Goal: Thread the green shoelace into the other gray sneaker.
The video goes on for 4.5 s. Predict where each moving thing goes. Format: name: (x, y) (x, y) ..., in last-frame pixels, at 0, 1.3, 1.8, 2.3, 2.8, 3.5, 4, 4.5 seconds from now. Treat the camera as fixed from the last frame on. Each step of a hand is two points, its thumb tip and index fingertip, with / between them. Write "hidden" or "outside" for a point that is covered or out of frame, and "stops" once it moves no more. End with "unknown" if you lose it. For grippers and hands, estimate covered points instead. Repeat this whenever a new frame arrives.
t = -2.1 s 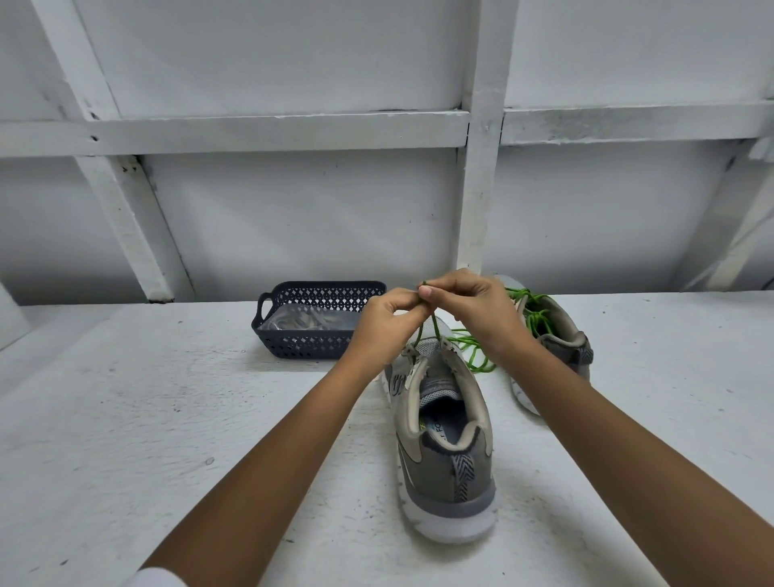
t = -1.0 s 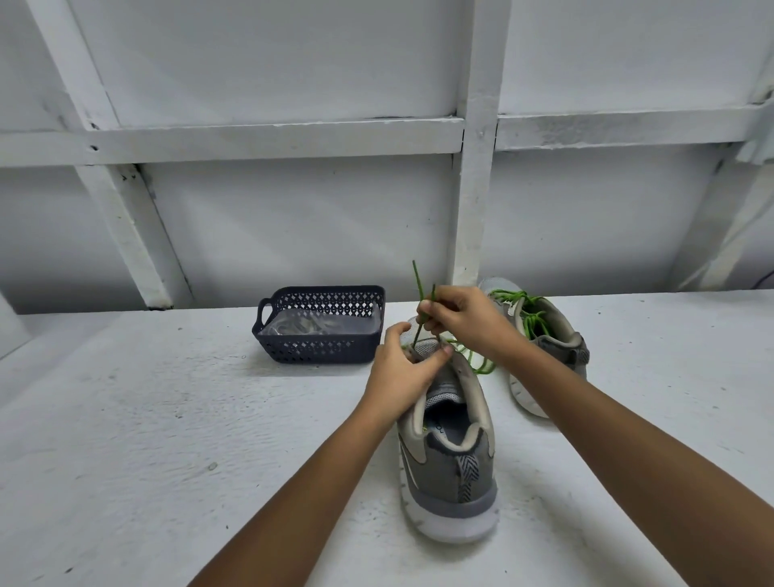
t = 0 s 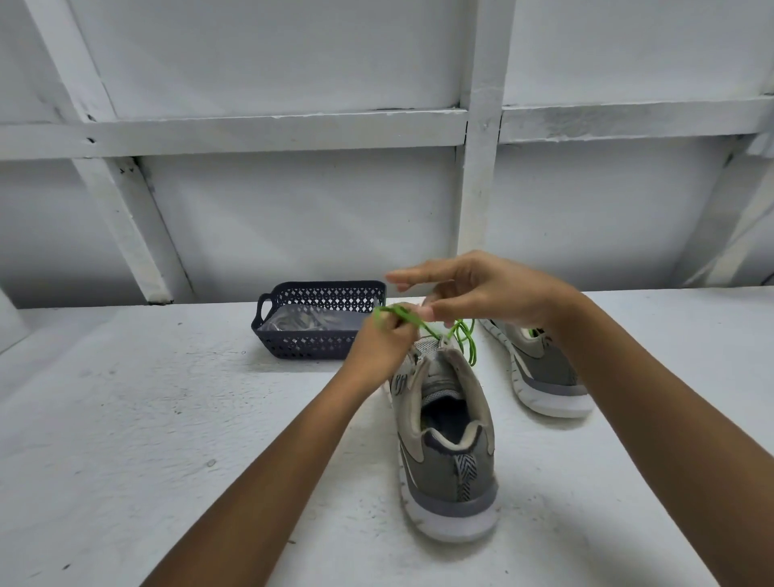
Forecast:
green shoelace: (429, 329) (433, 318) (453, 397) (453, 402) (455, 403) (447, 328) (450, 404) (453, 398)
left hand: (419, 303)/(424, 331) (445, 338)/(425, 309) (419, 332)/(437, 347) (419, 333)/(436, 348) (419, 335)/(437, 348) (421, 335)/(439, 346) (418, 326)/(427, 323) (423, 342)/(406, 320)
right hand: (415, 314)/(388, 282) (396, 272)/(386, 268) (473, 327)/(474, 341) (458, 315)/(459, 319) (465, 337)/(472, 341) (432, 244)/(428, 251) (424, 349)/(427, 347) (413, 311)/(417, 323)

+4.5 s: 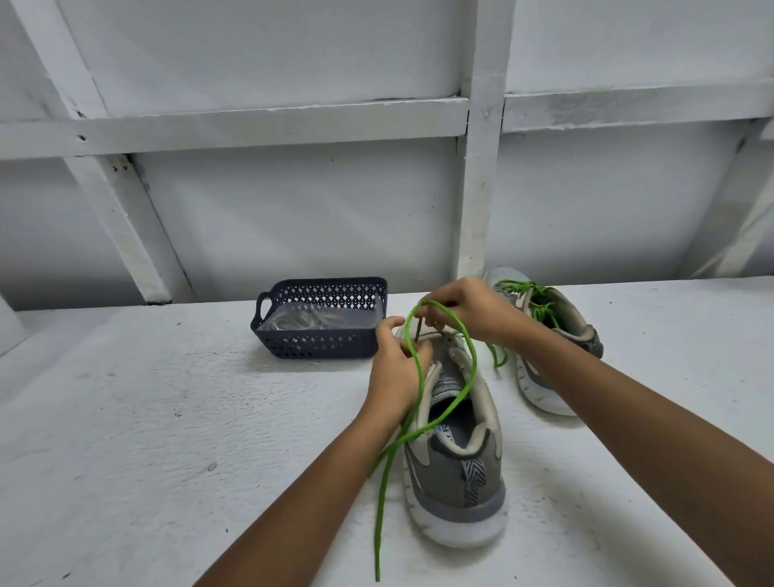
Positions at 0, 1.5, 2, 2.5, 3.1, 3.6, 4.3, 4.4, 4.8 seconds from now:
green shoelace: (457, 397) (459, 424) (456, 423) (457, 320) (456, 317) (456, 344) (441, 331) (434, 319) (449, 356)
right hand: (415, 308)/(420, 320) (451, 309)/(447, 308) (424, 291)/(416, 293) (448, 276)/(450, 283) (422, 239)/(414, 239) (441, 327)/(416, 330) (414, 245)/(404, 244) (414, 219)/(398, 217) (416, 291)/(393, 270)

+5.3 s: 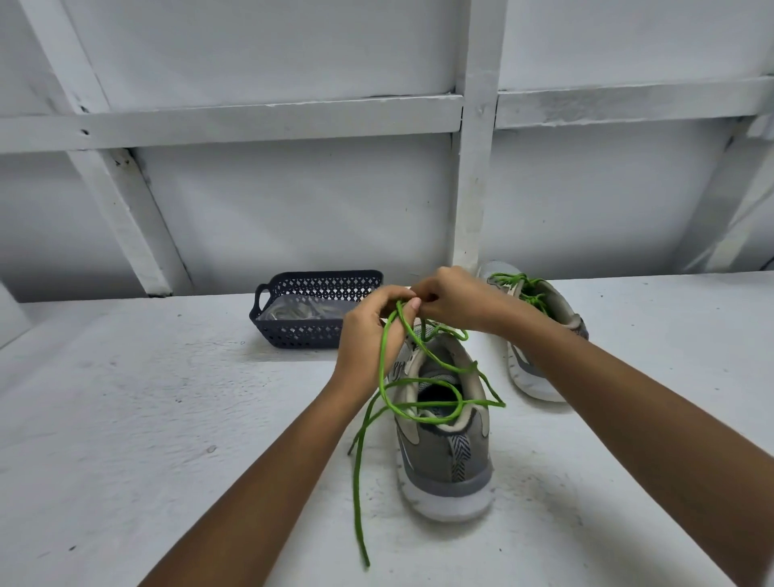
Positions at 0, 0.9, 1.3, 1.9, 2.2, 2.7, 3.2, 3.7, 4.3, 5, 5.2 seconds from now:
green shoelace: (421, 375) (421, 379) (410, 402) (407, 405) (406, 404) (401, 403) (394, 402) (384, 399) (404, 349) (433, 335) (433, 337)
left hand: (416, 301)/(414, 291) (428, 326)/(402, 324) (420, 303)/(426, 317) (426, 326)/(410, 317) (441, 332)/(420, 345) (399, 301)/(420, 337) (384, 240)/(407, 248) (376, 201)/(390, 197) (414, 261)/(438, 282) (363, 217)/(361, 203) (363, 222)/(369, 208)
right hand: (409, 306)/(414, 318) (395, 260)/(391, 273) (431, 311)/(420, 298) (411, 311)/(414, 315) (406, 274)/(401, 283) (407, 276)/(401, 285) (446, 303)/(402, 292) (366, 364)/(347, 368) (474, 189)/(460, 197) (424, 311)/(400, 307) (428, 326)/(404, 314)

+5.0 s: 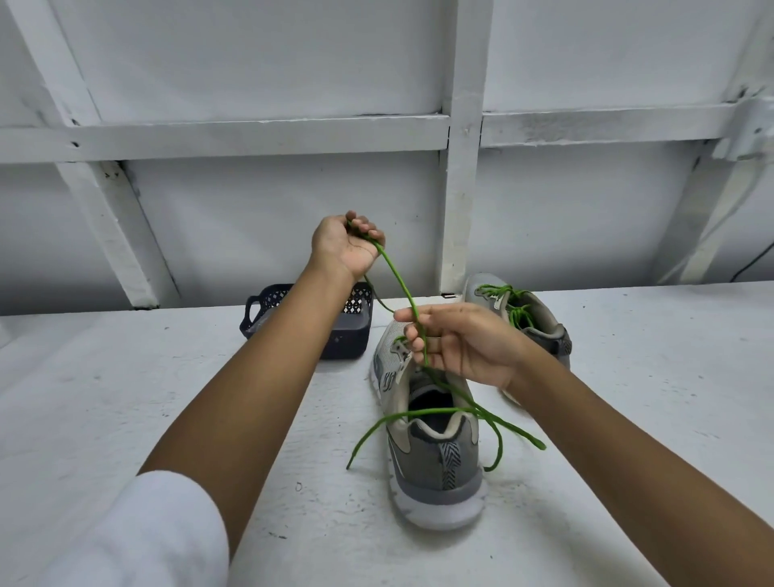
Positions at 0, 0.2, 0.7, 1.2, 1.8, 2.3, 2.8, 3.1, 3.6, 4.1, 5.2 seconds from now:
green shoelace: (423, 345) (424, 347) (439, 378) (441, 386) (444, 387) (438, 378) (441, 383) (442, 387) (429, 368) (429, 409) (421, 411)
left hand: (354, 230)/(353, 217) (355, 236)/(361, 222) (420, 328)/(419, 340) (426, 350)/(432, 347) (425, 349)/(432, 354) (346, 306)/(351, 310) (386, 322)/(388, 327) (415, 343)/(415, 347) (356, 343)/(348, 354) (419, 346)/(414, 353) (421, 347)/(412, 355)
right hand: (414, 322)/(392, 318) (419, 337)/(396, 325) (449, 314)/(445, 309) (441, 333)/(440, 331) (439, 336)/(434, 340) (461, 332)/(459, 337) (457, 324)/(455, 332) (455, 326)/(456, 333) (458, 332)/(455, 340) (456, 326)/(460, 341) (453, 336)/(449, 337)

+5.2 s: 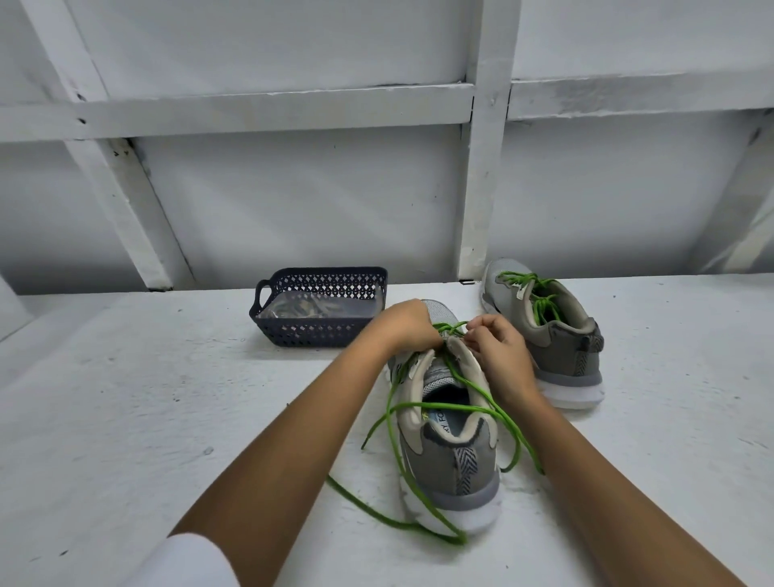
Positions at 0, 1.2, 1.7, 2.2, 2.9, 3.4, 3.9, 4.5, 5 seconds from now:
green shoelace: (435, 404) (417, 403) (417, 400) (458, 403) (459, 345) (453, 337) (446, 367) (425, 318) (423, 328)
left hand: (436, 338)/(426, 345) (421, 337)/(415, 343) (416, 341)/(439, 345) (458, 369)/(458, 363) (388, 263)/(387, 263) (418, 283)/(444, 301) (342, 232)/(369, 231) (398, 351)/(419, 346) (392, 333)/(401, 332)
right hand: (471, 327)/(467, 328) (467, 331)/(461, 339) (432, 314)/(422, 320) (466, 321)/(455, 335) (400, 288)/(431, 261) (406, 176)/(393, 194) (394, 267)/(380, 289) (480, 213)/(474, 199) (446, 246)/(443, 270)

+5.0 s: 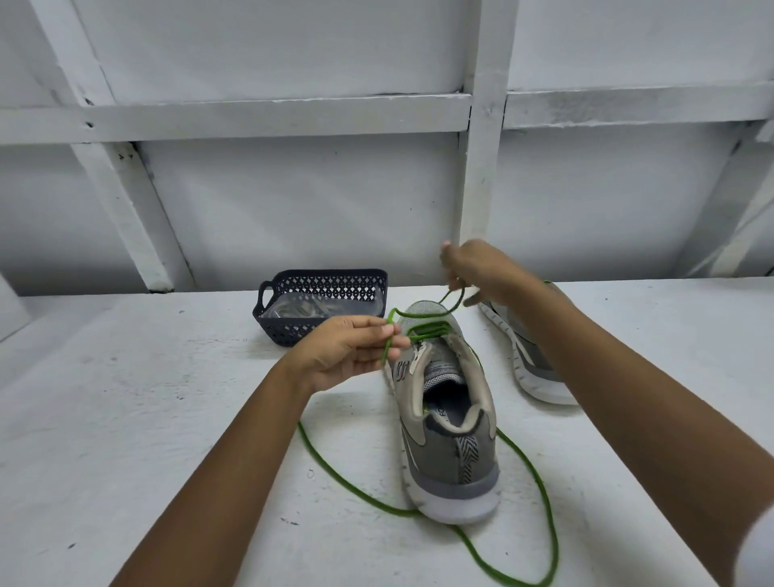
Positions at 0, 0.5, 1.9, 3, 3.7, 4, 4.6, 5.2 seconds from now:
green shoelace: (423, 327) (401, 335) (402, 328) (407, 332) (460, 344) (437, 332) (415, 329) (419, 331)
left hand: (394, 331)/(403, 330) (396, 297)/(392, 297) (401, 336)/(403, 332) (445, 362)/(406, 327) (408, 364)/(410, 332) (410, 363)/(413, 330) (410, 366)/(421, 337) (414, 368)/(418, 336)
right hand: (445, 248)/(442, 271) (396, 322)/(412, 336) (429, 339)/(419, 337) (435, 335)/(432, 342) (489, 326)/(496, 338) (446, 307)/(445, 312) (387, 306)/(382, 308) (429, 321)/(435, 328)

